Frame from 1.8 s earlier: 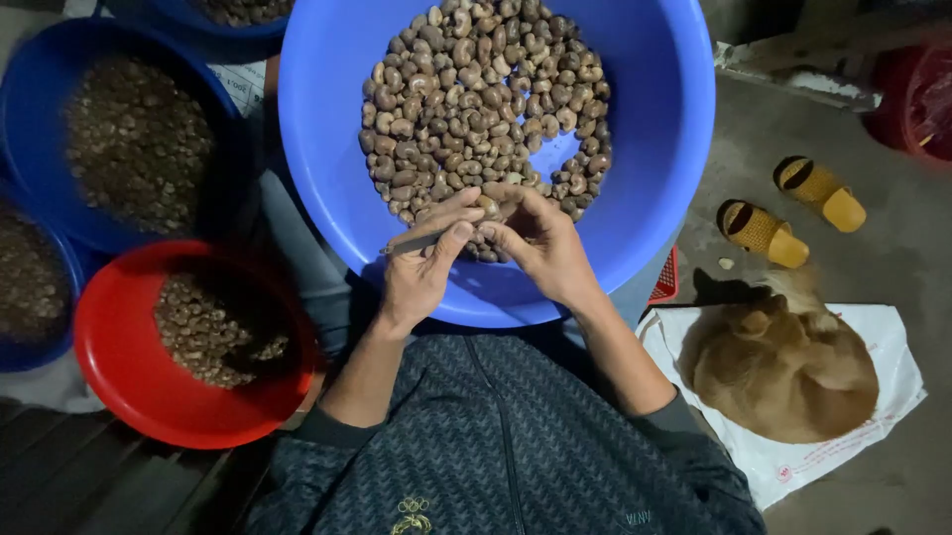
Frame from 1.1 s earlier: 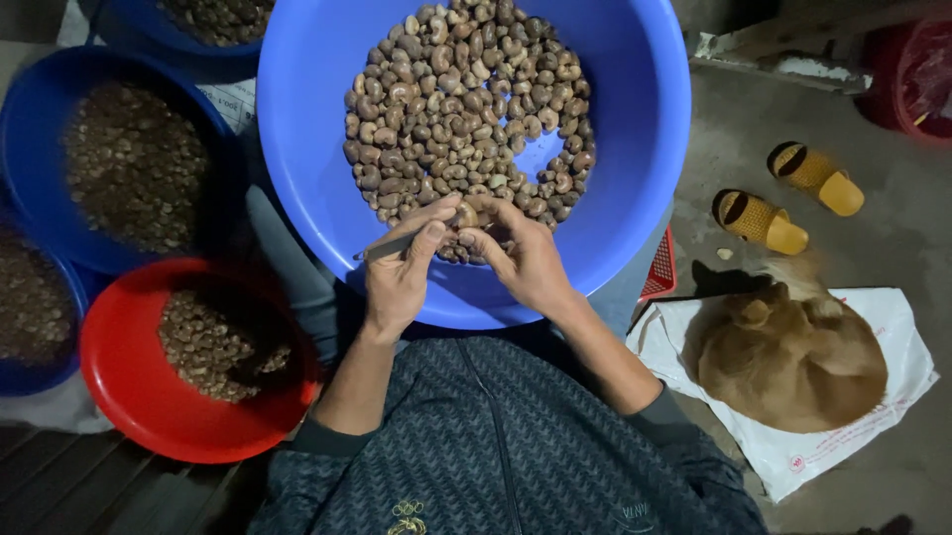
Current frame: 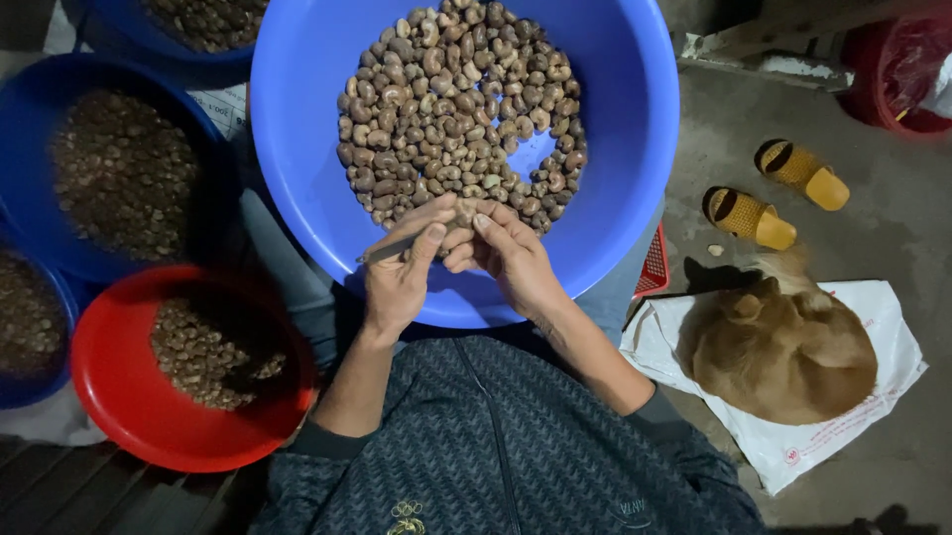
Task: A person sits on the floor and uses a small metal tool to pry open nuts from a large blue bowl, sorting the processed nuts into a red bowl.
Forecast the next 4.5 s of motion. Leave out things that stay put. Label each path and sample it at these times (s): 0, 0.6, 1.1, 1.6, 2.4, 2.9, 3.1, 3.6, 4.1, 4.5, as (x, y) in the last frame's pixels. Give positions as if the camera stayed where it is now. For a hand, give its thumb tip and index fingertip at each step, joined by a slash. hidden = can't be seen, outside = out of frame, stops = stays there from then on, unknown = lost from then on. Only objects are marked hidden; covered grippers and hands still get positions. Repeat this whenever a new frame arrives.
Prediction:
brown cashew nut: (464, 215) (542, 197) hidden hidden hidden hidden hidden hidden hidden hidden
brown cashew nut: hidden hidden hidden hidden hidden (488, 186) (470, 209) (465, 210) (469, 215) (465, 219)
right hand: (484, 219)/(459, 206) (531, 202)/(525, 188) (709, 202)/(722, 192) (544, 167)/(548, 154) (534, 194)/(531, 180) (489, 199)/(489, 190) (479, 216)/(473, 198) (475, 220)/(471, 207) (485, 216)/(483, 206) (477, 221)/(474, 205)

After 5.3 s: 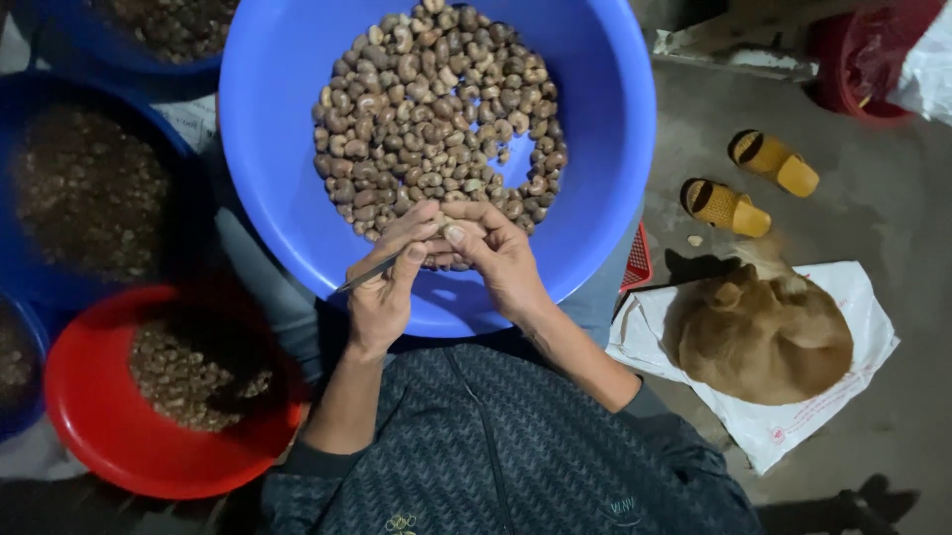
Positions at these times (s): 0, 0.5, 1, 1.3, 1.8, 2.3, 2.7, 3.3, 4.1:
brown cashew nut: (443, 227) (441, 229) (447, 228) (658, 184) hidden hidden hidden hidden hidden
right hand: (455, 230)/(448, 204) (446, 240)/(442, 208) (458, 238)/(450, 214) (658, 182)/(662, 165) (651, 229)/(658, 223) (594, 154)/(590, 127) (509, 197)/(488, 182) (449, 232)/(460, 226) (447, 245)/(448, 214)

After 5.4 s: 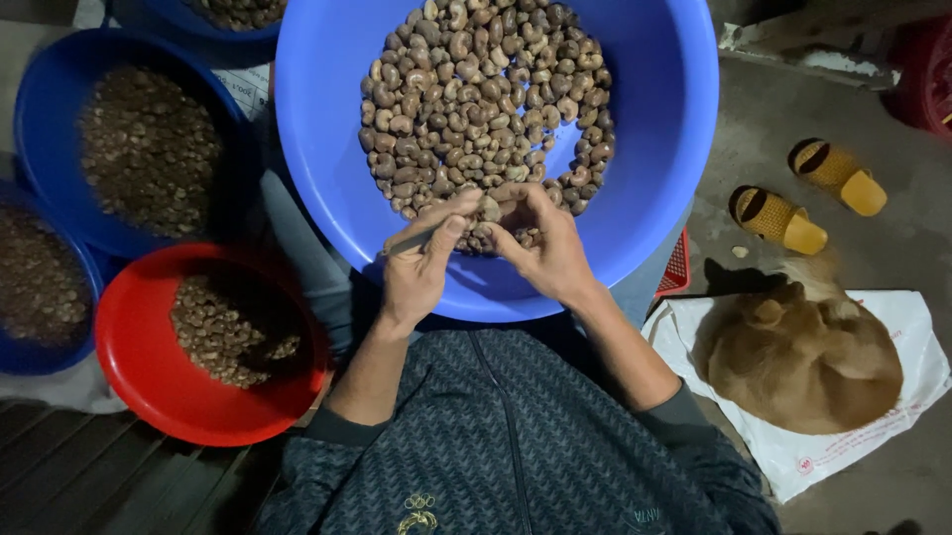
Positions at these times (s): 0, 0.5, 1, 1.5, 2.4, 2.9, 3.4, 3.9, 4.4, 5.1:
brown cashew nut: (488, 210) (487, 211) (710, 173) hidden hidden hidden hidden hidden hidden hidden
brown cashew nut: hidden hidden hidden hidden hidden (488, 197) (481, 214) (489, 215) (487, 236) (744, 203)
left hand: (458, 218)/(474, 200) (450, 217)/(472, 203) (453, 216)/(472, 203) (448, 213)/(469, 198) (454, 218)/(474, 208) (450, 217)/(468, 196) (458, 219)/(473, 198) (472, 229)/(486, 215) (466, 234)/(478, 217) (460, 227)/(468, 206)
right hand: (487, 229)/(494, 195) (486, 227)/(492, 197) (704, 168)/(734, 156) (694, 219)/(723, 203) (552, 216)/(552, 195) (504, 206)/(506, 184) (479, 229)/(480, 193) (480, 232)/(489, 194) (491, 230)/(482, 201) (729, 203)/(744, 190)

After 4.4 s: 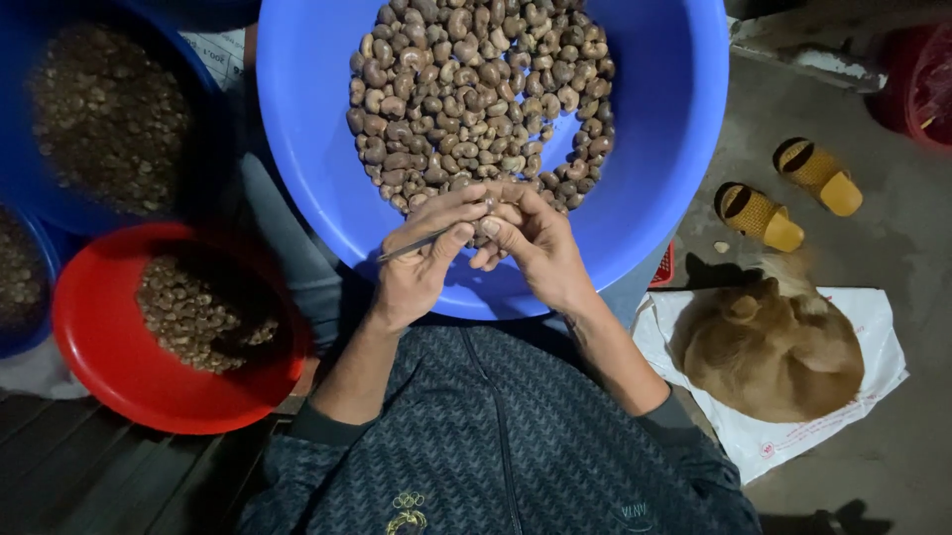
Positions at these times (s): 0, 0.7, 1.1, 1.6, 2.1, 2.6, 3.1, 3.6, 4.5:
small metal prying tool: (415, 245) (417, 228) (414, 223) (412, 223) (404, 229) (416, 234) stops
brown cashew nut: (488, 227) (742, 202) hidden hidden hidden hidden hidden hidden hidden
left hand: (467, 225)/(480, 207) (460, 217)/(468, 195) (450, 204)/(470, 189) (448, 207)/(472, 195) (444, 204)/(466, 182) (459, 214)/(480, 194) stops
right hand: (492, 221)/(483, 190) (727, 201)/(743, 189) (690, 164)/(710, 142) (504, 191)/(510, 174) (488, 198)/(480, 180) (485, 219)/(486, 184) (494, 212)/(487, 180) (488, 223)/(493, 190) (502, 215)/(506, 184)

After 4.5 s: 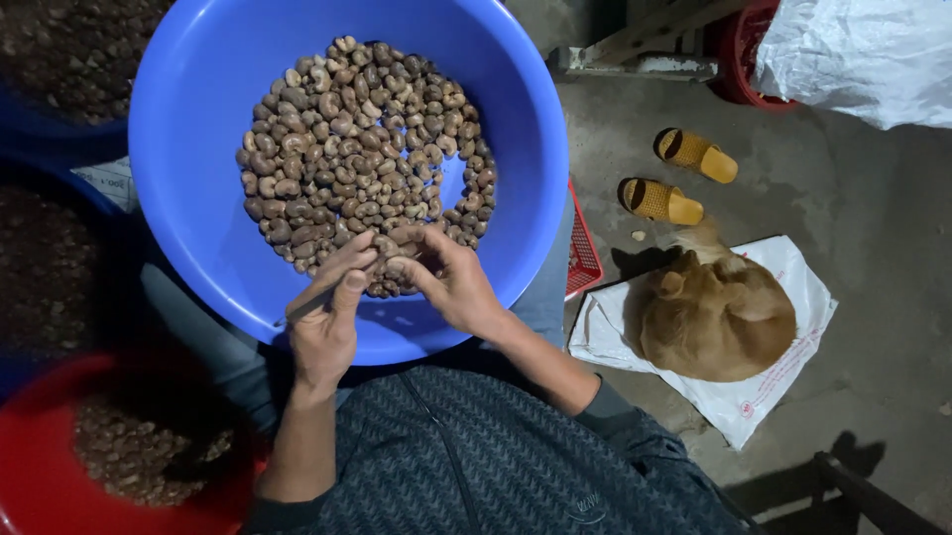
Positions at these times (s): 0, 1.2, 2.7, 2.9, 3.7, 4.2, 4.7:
brown cashew nut: hidden hidden (380, 243) (378, 246) (391, 256) (389, 262) (382, 261)
right hand: (397, 261)/(394, 233) (600, 211)/(619, 197) (389, 250)/(389, 232) (387, 256)/(392, 238) (396, 270)/(393, 240) (388, 277)/(392, 245) (390, 269)/(387, 255)

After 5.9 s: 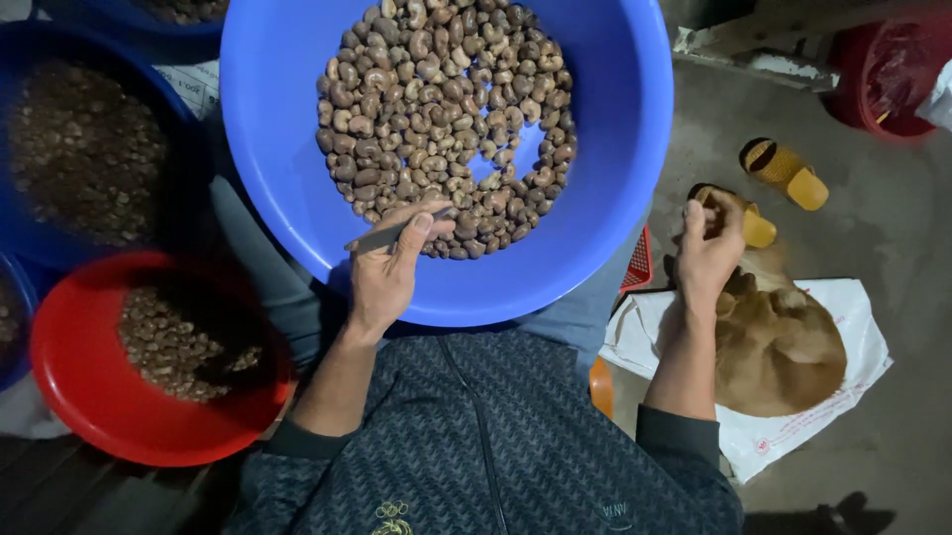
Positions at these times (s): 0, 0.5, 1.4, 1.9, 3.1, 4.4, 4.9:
brown cashew nut: hidden hidden (458, 201) (462, 216) (694, 213) hidden hidden
right hand: (694, 203)/(711, 196) (522, 142)/(532, 125) (465, 201)/(456, 174) (453, 221)/(460, 198) (682, 200)/(714, 190) (446, 200)/(446, 185) (462, 215)/(457, 190)

